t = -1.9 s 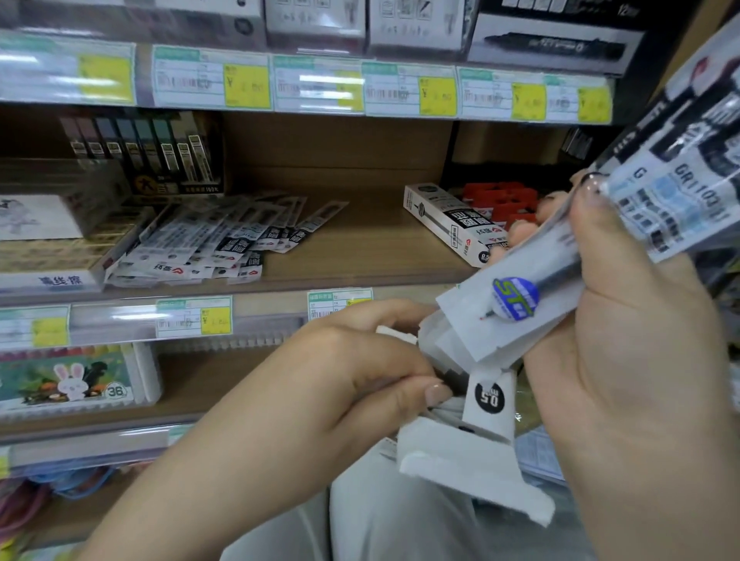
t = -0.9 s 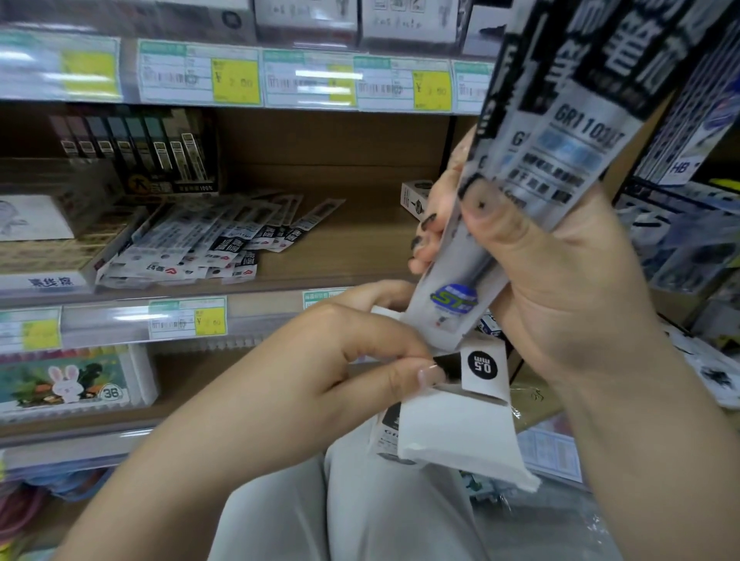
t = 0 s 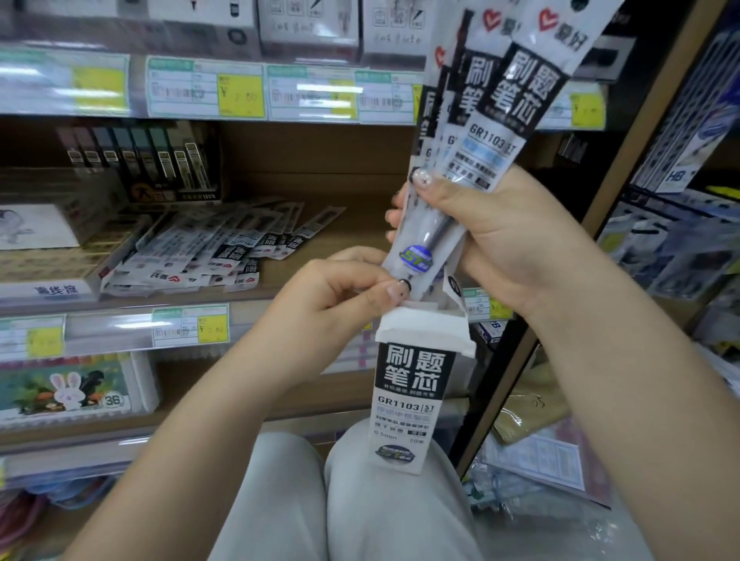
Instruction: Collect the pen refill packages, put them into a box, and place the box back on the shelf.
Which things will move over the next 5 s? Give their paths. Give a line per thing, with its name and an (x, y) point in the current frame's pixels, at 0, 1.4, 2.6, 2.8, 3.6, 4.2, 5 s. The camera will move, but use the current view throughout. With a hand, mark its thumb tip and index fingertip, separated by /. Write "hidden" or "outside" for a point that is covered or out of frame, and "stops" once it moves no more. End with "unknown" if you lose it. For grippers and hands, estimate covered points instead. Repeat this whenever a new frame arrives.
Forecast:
white pen refill box: (412, 382) (413, 375) (412, 371) (412, 366) (411, 237) (389, 226) (388, 214)
bunch of pen refill packages: (486, 139) (439, 230) hidden hidden hidden hidden hidden
bunch of pen refill packages: (284, 231) (284, 231) (284, 231) (284, 231) (296, 222) (301, 217) (293, 214)
left hand: (411, 293)/(415, 307) (410, 267)/(413, 293) (420, 258)/(399, 289) (406, 262)/(406, 285) (375, 235)/(393, 215) (307, 236)/(324, 230) (287, 238)/(283, 232)
right hand: (406, 180)/(405, 176) (419, 219)/(417, 205) (419, 270)/(415, 277) (410, 273)/(409, 275) (438, 214)/(428, 220) (394, 258)/(412, 271) (386, 238)/(418, 251)

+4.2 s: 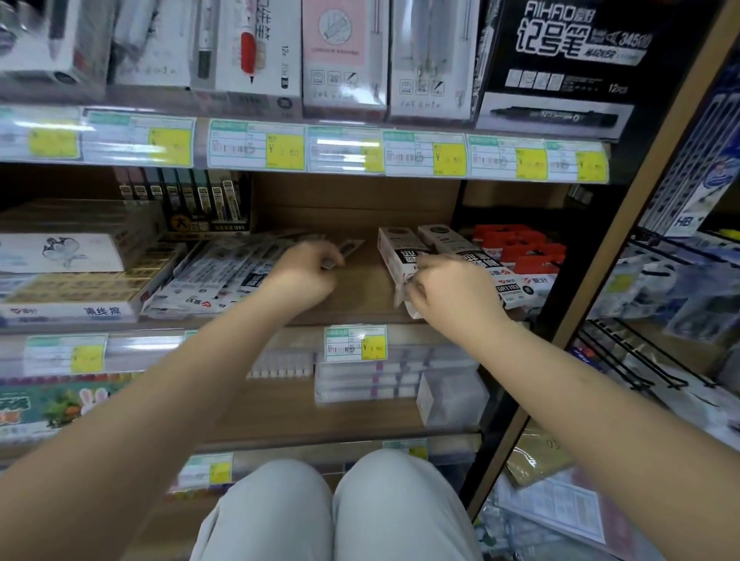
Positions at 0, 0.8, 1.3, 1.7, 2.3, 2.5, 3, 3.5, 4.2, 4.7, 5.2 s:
white pen refill box: (407, 261) (406, 249) (404, 249) (405, 278) stops
bunch of pen refill packages: (324, 250) (316, 245) (324, 237) (370, 260) (400, 401) (414, 407) (387, 342) (363, 363) (326, 385) (327, 372) (354, 359)
left hand: (329, 267)/(345, 262) (309, 268)/(305, 262) (288, 243)/(297, 235) (293, 237)/(316, 218) (384, 342)/(391, 328) (379, 344)/(378, 344) (348, 334)/(356, 320) (354, 424)/(372, 428) (323, 425)/(331, 407) (323, 400)/(336, 394) (334, 387)/(347, 379)
right hand: (410, 291)/(427, 304) (403, 272)/(433, 285) (406, 263)/(426, 277) (415, 228)/(428, 225) (394, 373)/(366, 364) (383, 401)/(368, 387) (361, 328)/(354, 317) (341, 359)/(331, 355) (325, 413)/(311, 404) (323, 412)/(309, 393) (329, 403)/(316, 392)

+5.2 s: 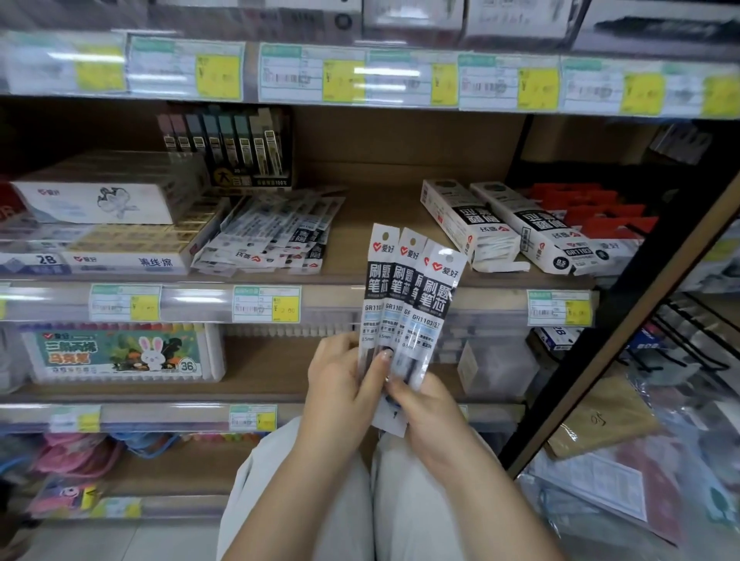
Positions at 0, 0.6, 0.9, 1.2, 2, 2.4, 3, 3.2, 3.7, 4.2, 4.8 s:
white pen refill box: (468, 222) (468, 222) (468, 222) (468, 222) (468, 222) (468, 222) (468, 222) (468, 222) (468, 222) (468, 222) (538, 208)
bunch of pen refill packages: (402, 322) (437, 279) (439, 279) (446, 276) (402, 307) (410, 322) (393, 334) (393, 333) (397, 337) (502, 320) (520, 319)
single pen refill package: hidden hidden (287, 208) (296, 196) (343, 335) (359, 325) (339, 340) (343, 339) (368, 332) hidden hidden
left hand: (383, 349)/(393, 342) (279, 240)/(264, 227) (263, 234)/(268, 232) (248, 207)/(263, 197) (331, 310)/(339, 278) (350, 258)/(343, 249) (348, 340)/(378, 337) (352, 332)/(380, 331) (374, 310)/(412, 326) (438, 240)/(433, 247) (458, 215)/(450, 231)
right hand: (375, 365)/(362, 353) (408, 322)/(400, 318) (412, 322)/(404, 317) (420, 320)/(409, 317) (399, 367)/(389, 362) (383, 372)/(375, 373) (372, 377)/(361, 364) (370, 372)/(361, 356) (374, 376)/(364, 360) (459, 350)/(467, 339) (476, 346)/(487, 335)

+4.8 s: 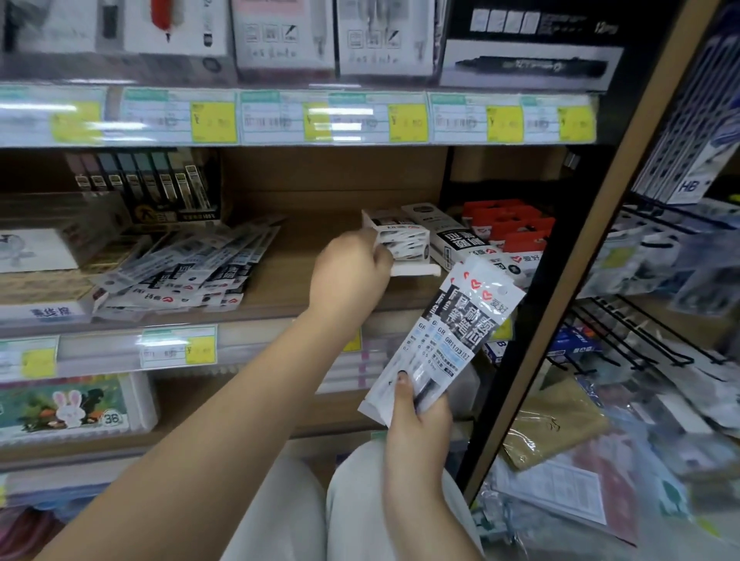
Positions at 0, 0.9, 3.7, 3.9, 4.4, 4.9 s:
white pen refill box: (399, 239) (357, 433) (374, 424) (376, 430) (376, 430) (382, 427)
bunch of pen refill packages: (444, 339) (580, 230) (452, 152) (411, 155) (373, 195) (397, 202)
left hand: (374, 240)/(367, 257) (310, 391)/(298, 394) (394, 396)/(405, 366) (396, 386)/(409, 368) (389, 414)/(406, 380) (400, 415)/(418, 376)
right hand: (404, 370)/(413, 358) (459, 298)/(467, 266) (378, 248)/(392, 237) (364, 268)/(368, 227) (331, 315)/(343, 261) (351, 312)/(354, 254)

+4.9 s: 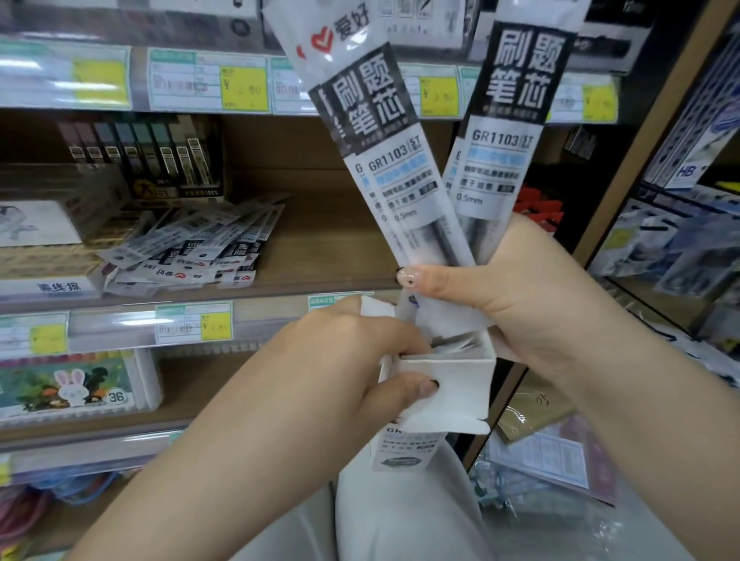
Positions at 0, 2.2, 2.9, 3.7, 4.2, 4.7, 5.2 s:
white pen refill box: (425, 391) hidden (417, 378) (418, 382) (412, 384) stops
bunch of pen refill packages: (439, 174) hidden (449, 243) (441, 271) (426, 283) (422, 290) hidden

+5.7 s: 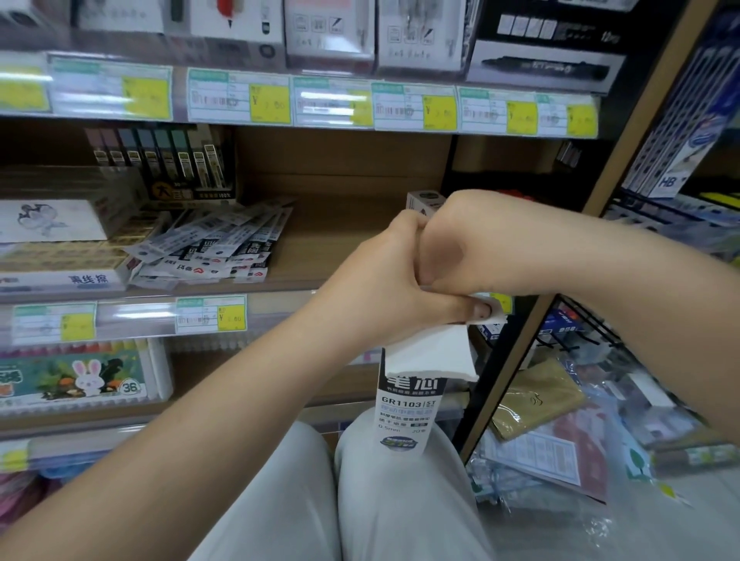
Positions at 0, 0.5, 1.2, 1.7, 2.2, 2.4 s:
white pen refill box: (416, 370) (410, 374) (444, 251) (373, 254) (379, 231) (380, 230)
left hand: (493, 311)/(453, 246) (480, 300)/(433, 225) (521, 204)/(404, 212) (373, 259)/(353, 234) (301, 238)/(295, 209) (285, 217)/(255, 215)
right hand: (412, 294)/(420, 297) (418, 283)/(433, 271) (468, 166)/(412, 195) (416, 263)/(398, 249) (422, 233)/(403, 224) (418, 234)/(407, 215)

